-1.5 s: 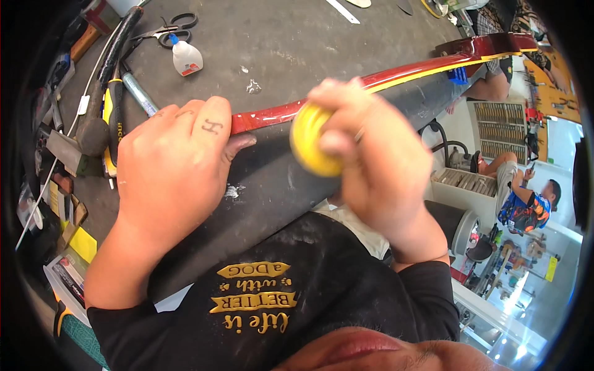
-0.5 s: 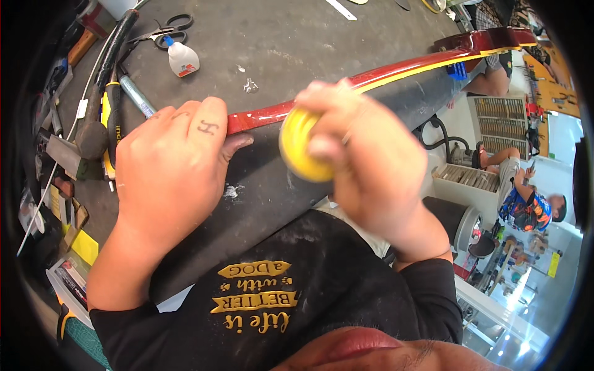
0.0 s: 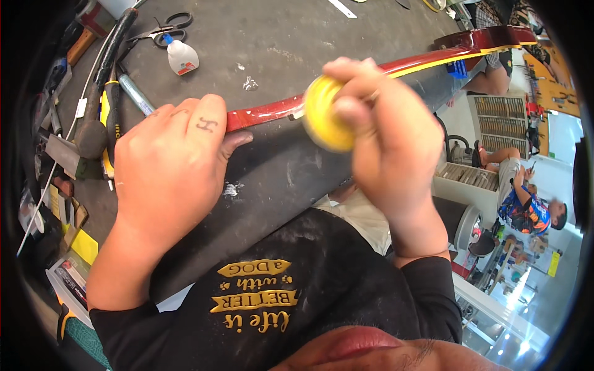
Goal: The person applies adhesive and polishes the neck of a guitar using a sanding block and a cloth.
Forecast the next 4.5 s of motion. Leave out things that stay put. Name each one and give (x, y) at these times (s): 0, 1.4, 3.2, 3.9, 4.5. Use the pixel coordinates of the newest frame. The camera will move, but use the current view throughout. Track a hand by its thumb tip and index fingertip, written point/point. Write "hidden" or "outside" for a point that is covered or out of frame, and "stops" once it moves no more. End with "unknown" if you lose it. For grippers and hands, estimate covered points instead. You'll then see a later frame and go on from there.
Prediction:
yellow round sanding pad: (332, 114) (335, 122) (302, 221) (322, 168) (322, 168)
red guitar neck: (357, 83) (361, 82) (352, 84) (347, 81) (324, 81)
left hand: (237, 135)/(210, 119) (238, 133)/(209, 124) (237, 134)/(209, 121) (233, 133)/(206, 119) (183, 67)/(177, 53)
right hand: (340, 99)/(346, 99) (333, 119)/(340, 118) (317, 213)/(319, 202) (443, 42)/(456, 53) (440, 42)/(461, 56)

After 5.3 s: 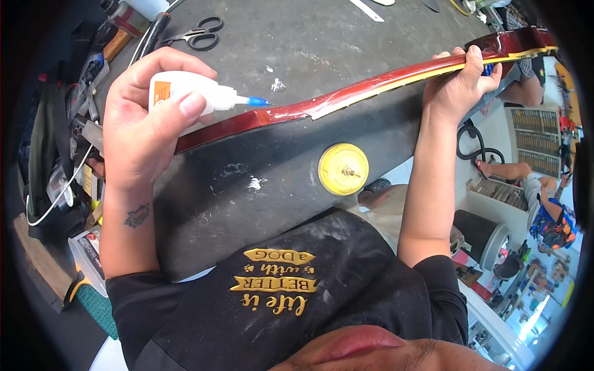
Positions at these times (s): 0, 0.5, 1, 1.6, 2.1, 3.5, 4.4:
white glue bottle with blue tip: (193, 95) (209, 96) (211, 96) (209, 96) (205, 98) (201, 74) (203, 74)
left hand: (193, 92)/(205, 65) (213, 99)/(221, 73) (217, 102)/(223, 77) (215, 102)/(222, 78) (205, 102)/(217, 72) (192, 89)/(194, 60) (269, 129)/(257, 103)

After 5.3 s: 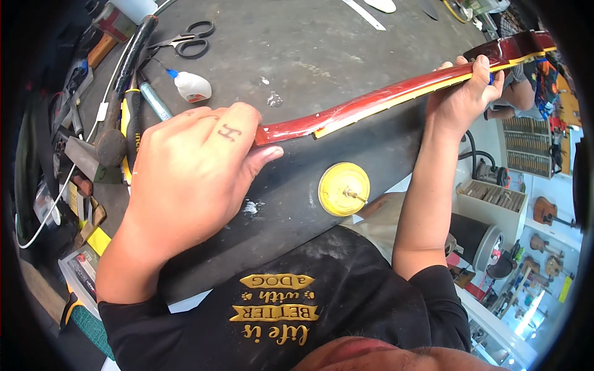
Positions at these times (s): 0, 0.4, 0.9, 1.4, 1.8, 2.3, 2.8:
right hand: (482, 60)/(495, 67) (482, 60)/(495, 68) (465, 100)/(505, 93) (345, 175)/(332, 102) (319, 214)/(288, 161) (356, 173)/(347, 103) (349, 170)/(341, 102)

